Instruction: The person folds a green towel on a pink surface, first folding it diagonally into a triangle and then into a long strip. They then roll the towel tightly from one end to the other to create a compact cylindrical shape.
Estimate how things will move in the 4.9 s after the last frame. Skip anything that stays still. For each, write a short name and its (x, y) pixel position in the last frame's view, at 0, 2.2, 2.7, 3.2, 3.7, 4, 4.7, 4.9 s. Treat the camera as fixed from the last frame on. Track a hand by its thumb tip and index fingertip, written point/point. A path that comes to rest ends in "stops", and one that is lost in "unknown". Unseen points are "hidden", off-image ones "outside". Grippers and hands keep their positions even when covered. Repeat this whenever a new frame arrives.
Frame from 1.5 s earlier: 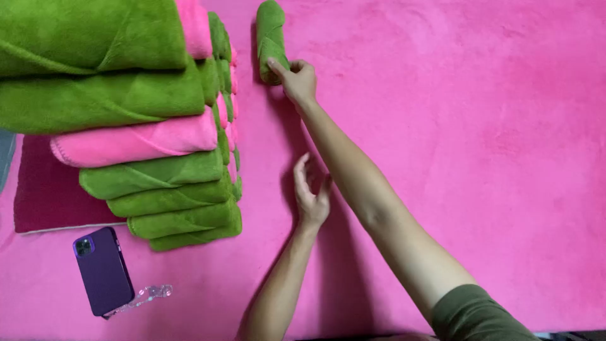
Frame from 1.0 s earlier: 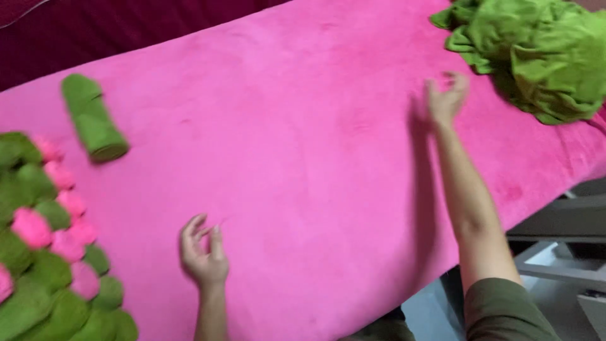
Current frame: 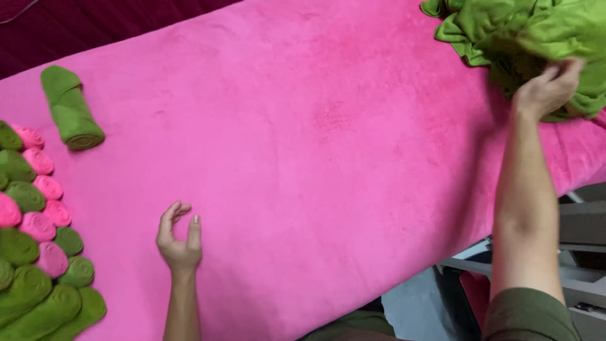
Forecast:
green towel: (559, 40) outside (307, 219) (265, 181) (276, 182) (280, 197) (282, 215) (282, 213)
left hand: (192, 217)/(179, 203) outside (25, 240)/(39, 241) outside/(19, 318) (142, 294)/(139, 290) (125, 319)/(117, 328) (154, 329)/(146, 332) (254, 245)/(243, 227)

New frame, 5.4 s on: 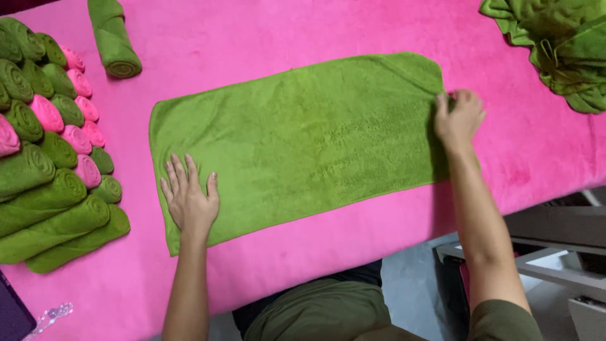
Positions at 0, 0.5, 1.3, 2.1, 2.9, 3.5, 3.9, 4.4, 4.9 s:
left hand: (213, 174)/(189, 156) (213, 172)/(185, 151) (143, 127)/(140, 130) (222, 132)/(209, 110) (230, 163)/(200, 145) (225, 180)/(199, 159) (225, 180)/(200, 160) (225, 181)/(200, 161) (226, 179)/(206, 153)
right hand: (438, 95)/(451, 95) (435, 40)/(447, 29) (390, 65)/(416, 44) (391, 67)/(418, 45) (392, 66)/(419, 45) (365, 81)/(388, 54) (322, 166)/(338, 131) (378, 113)/(394, 82) (407, 64)/(434, 44)

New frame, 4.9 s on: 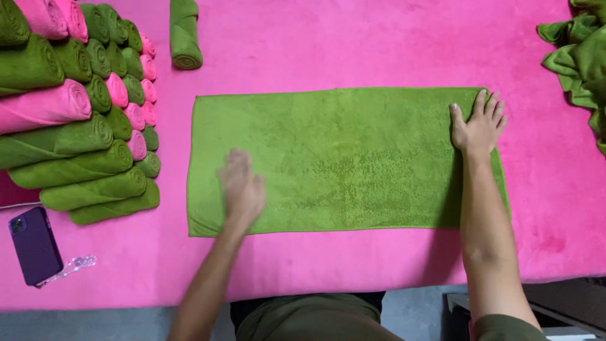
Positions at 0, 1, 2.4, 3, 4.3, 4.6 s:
green towel: (343, 159) (343, 159) (328, 163) (310, 159) (316, 154) (317, 155)
left hand: (255, 178)/(242, 151) (217, 216)/(191, 195) (454, 157)/(454, 150) (356, 98)/(349, 94) (354, 85)/(346, 79) (358, 150)/(343, 137)
right hand: (453, 103)/(485, 88) (398, 111)/(405, 95) (500, 138)/(506, 126) (484, 91)/(477, 87) (459, 99)/(474, 82) (461, 100)/(475, 85)

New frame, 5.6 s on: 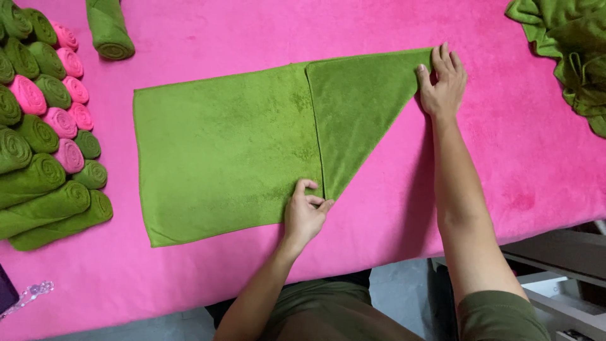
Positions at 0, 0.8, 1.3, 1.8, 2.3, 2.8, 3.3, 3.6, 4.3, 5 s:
green towel: (279, 144) (273, 145) (273, 145) (273, 145) (273, 145) (273, 145) (273, 145) (280, 144) (273, 137) (278, 122)
left hand: (333, 202)/(317, 190) (403, 120)/(408, 90) (345, 224)/(342, 189) (341, 225)/(340, 201) (339, 227)/(339, 204) (333, 248)/(333, 221) (147, 257)/(150, 243) (156, 244)/(158, 237) (138, 191)/(146, 189) (125, 156)/(137, 158)
right hand: (420, 64)/(435, 45) (424, 63)/(432, 42) (423, 62)/(432, 41) (422, 65)/(431, 44) (300, 111)/(304, 81) (293, 101)/(300, 66) (328, 218)/(325, 210) (323, 223)/(319, 211) (322, 216)/(316, 204) (333, 160)/(328, 158)

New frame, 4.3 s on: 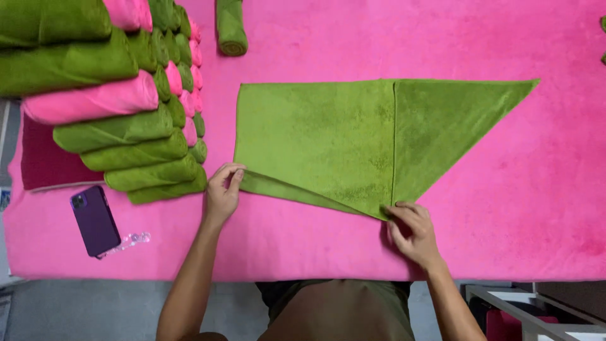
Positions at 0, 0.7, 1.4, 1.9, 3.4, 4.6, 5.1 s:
green towel: (362, 144) (368, 132) (372, 115) stops
left hand: (240, 170)/(246, 170) (233, 139)/(241, 143) (243, 82)/(235, 82) (283, 104)/(263, 83) (279, 103)/(257, 81) (268, 98)/(247, 76) (268, 98)/(247, 77)
right hand: (390, 222)/(387, 210) (410, 173)/(406, 170) (395, 73)/(400, 63) (359, 113)/(381, 89) (378, 108)/(383, 90) (381, 123)/(411, 104) (438, 154)/(473, 140)

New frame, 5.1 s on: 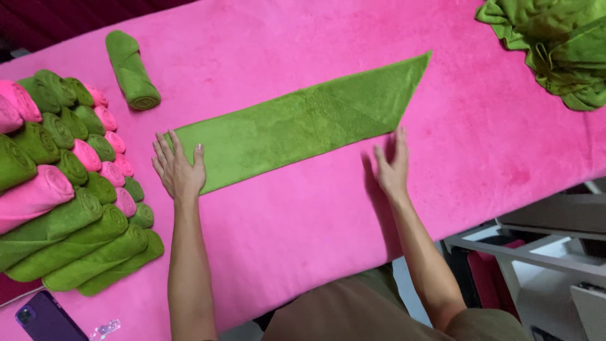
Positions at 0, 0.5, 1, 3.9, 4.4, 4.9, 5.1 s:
green towel: (301, 125) (301, 125) (305, 120) (274, 141) (271, 144) (275, 150) (276, 157)
left hand: (199, 145)/(170, 129) (200, 145)/(172, 130) (220, 187)/(204, 160) (279, 251)/(285, 248) (271, 244)/(281, 237) (286, 266)/(277, 277) (291, 273)/(285, 285)
right hand: (373, 146)/(397, 124) (391, 142)/(376, 139) (369, 110)/(369, 102) (204, 57)/(199, 47) (288, 168)/(302, 139) (332, 243)/(340, 209) (342, 248)/(348, 216)

